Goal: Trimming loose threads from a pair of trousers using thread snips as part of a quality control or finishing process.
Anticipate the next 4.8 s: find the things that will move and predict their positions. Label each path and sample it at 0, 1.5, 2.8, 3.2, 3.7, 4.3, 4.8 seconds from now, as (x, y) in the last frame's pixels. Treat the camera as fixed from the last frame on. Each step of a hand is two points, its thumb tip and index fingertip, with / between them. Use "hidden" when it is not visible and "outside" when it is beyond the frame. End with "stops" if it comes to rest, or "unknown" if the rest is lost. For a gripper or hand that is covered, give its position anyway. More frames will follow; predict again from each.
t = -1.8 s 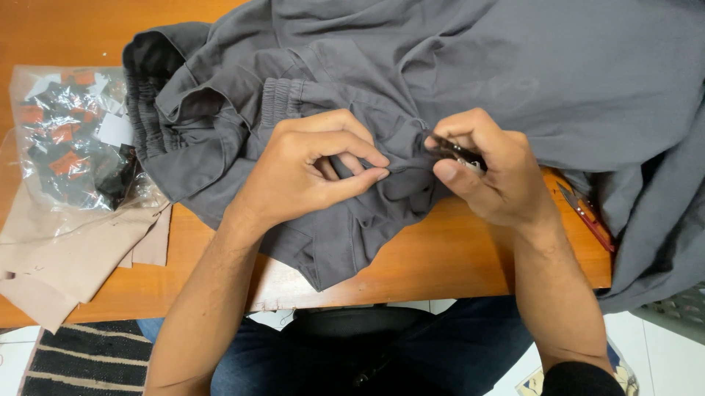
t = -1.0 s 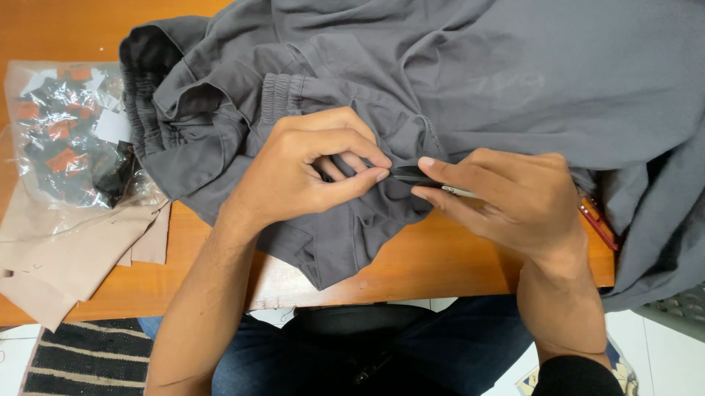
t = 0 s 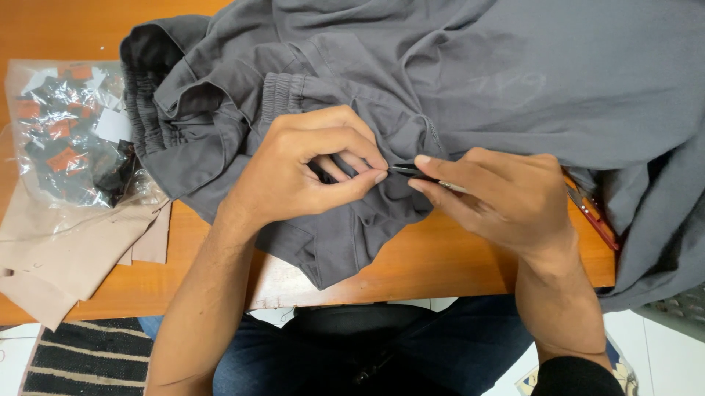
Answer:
white-handled thread snips with black blades: (432, 179) (432, 187) (430, 187) (483, 131) (449, 155) (465, 145) (457, 126)
left hand: (382, 174)/(378, 175) (378, 169)/(380, 171) (371, 167)/(368, 172) (364, 158)/(368, 146) (373, 162)/(373, 156) (381, 156)/(386, 147) (390, 156)/(400, 120)
right hand: (414, 177)/(427, 162) (416, 178)/(423, 159) (406, 179)/(419, 160) (474, 136)/(471, 107) (416, 154)/(427, 158) (421, 170)/(428, 142) (434, 135)/(434, 153)

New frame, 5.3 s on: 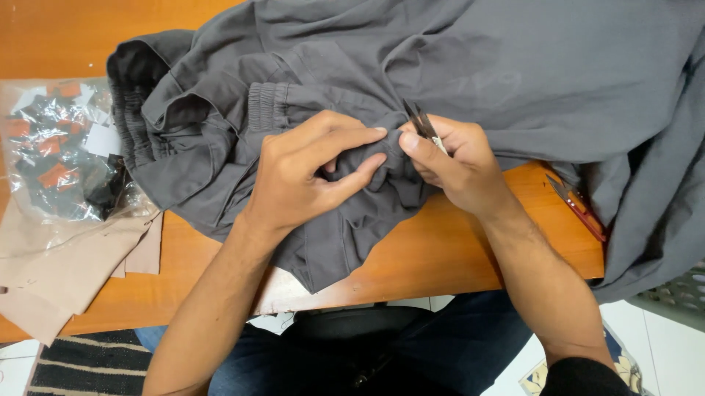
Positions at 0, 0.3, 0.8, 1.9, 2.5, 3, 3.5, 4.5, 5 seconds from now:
white-handled thread snips with black blades: (427, 132) (426, 127) (426, 129) (445, 163) (434, 158) (450, 151) (444, 176) (432, 176) (442, 171)
left hand: (383, 153)/(380, 138) (383, 155)/(386, 141) (380, 154)/(384, 146) (374, 157)/(372, 155) (380, 155)/(385, 156) (376, 154)/(375, 164) (385, 164)/(375, 170) (389, 169)/(379, 177) (390, 179)/(381, 183)
right hand: (407, 137)/(411, 159) (404, 135)/(417, 158) (402, 134)/(416, 157) (421, 169)/(435, 145) (404, 185)/(407, 164) (418, 169)/(417, 136) (418, 179)/(427, 160) (416, 176)/(423, 169) (423, 171)/(435, 154)

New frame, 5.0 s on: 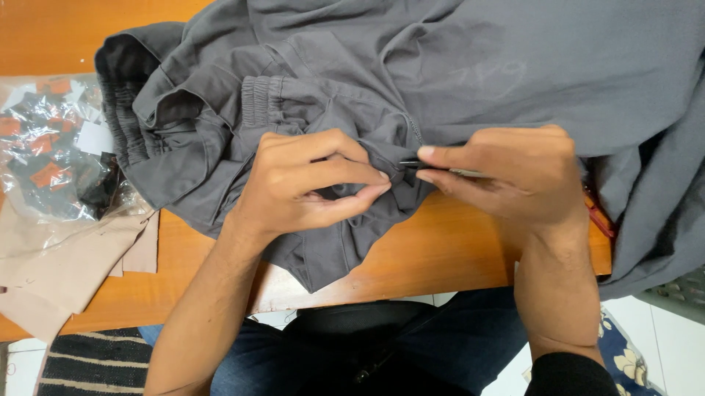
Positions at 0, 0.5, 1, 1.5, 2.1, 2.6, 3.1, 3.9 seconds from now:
gray trousers: (407, 105) (415, 106) (422, 108) (420, 106) (419, 103) (416, 104) stops
white-handled thread snips with black blades: (441, 168) (476, 114) (471, 104) (491, 107) (507, 97) (509, 93) (458, 200) (462, 162)
left hand: (386, 177)/(376, 182) (398, 193)/(388, 139) (316, 107)/(305, 109) (366, 153)/(358, 147) (322, 101)/(340, 114) (382, 209)/(397, 138) (355, 141)/(301, 173) (349, 142)/(374, 152)
right hand: (421, 168)/(433, 150) (422, 146)/(471, 134) (422, 148)/(466, 117) (405, 152)/(472, 114) (456, 128)/(500, 93) (456, 119)/(497, 93) (387, 180)/(459, 189) (381, 179)/(447, 171)

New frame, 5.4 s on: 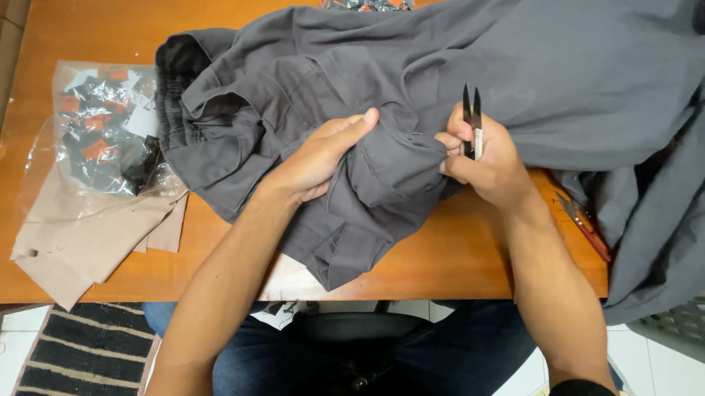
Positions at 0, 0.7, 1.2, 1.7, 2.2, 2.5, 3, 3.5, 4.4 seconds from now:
gray trousers: (427, 113) (436, 111) (438, 116) (443, 117) (441, 118) (438, 115) (441, 116) (436, 119) (436, 117)
white-handled thread snips with black blades: (474, 126) (489, 109) (465, 125) (516, 106) (501, 112) (501, 109) (480, 160) (476, 190) (446, 220)
left hand: (376, 112)/(399, 124) (378, 111)/(404, 109) (383, 147)/(362, 98) (402, 84)/(403, 100) (412, 152)/(420, 135) (394, 173)/(393, 181) (383, 143)/(382, 149) (403, 173)/(394, 154) (385, 145)/(388, 146)
right hand: (439, 161)/(467, 136) (446, 136)/(482, 118) (423, 151)/(460, 129) (488, 130)/(506, 114) (457, 126)/(489, 111) (465, 122)/(489, 115) (415, 159)/(471, 160) (429, 146)/(474, 192) (410, 164)/(436, 197)

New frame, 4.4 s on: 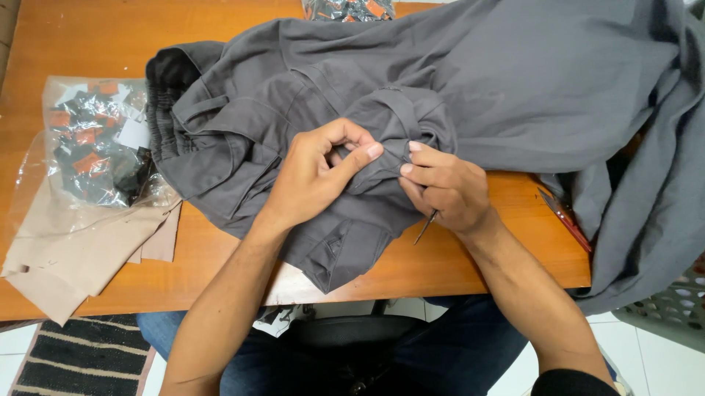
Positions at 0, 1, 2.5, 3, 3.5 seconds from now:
white-handled thread snips with black blades: (433, 217) (451, 132) (487, 106) (483, 109) (476, 124)
left hand: (373, 148)/(375, 149) (377, 149)/(378, 138) (347, 129)/(352, 127) (315, 101)/(339, 129) (335, 120)/(352, 149)
right hand: (397, 166)/(423, 196) (396, 148)/(437, 142) (458, 114)/(479, 108) (444, 140)/(472, 121) (417, 150)/(469, 133)

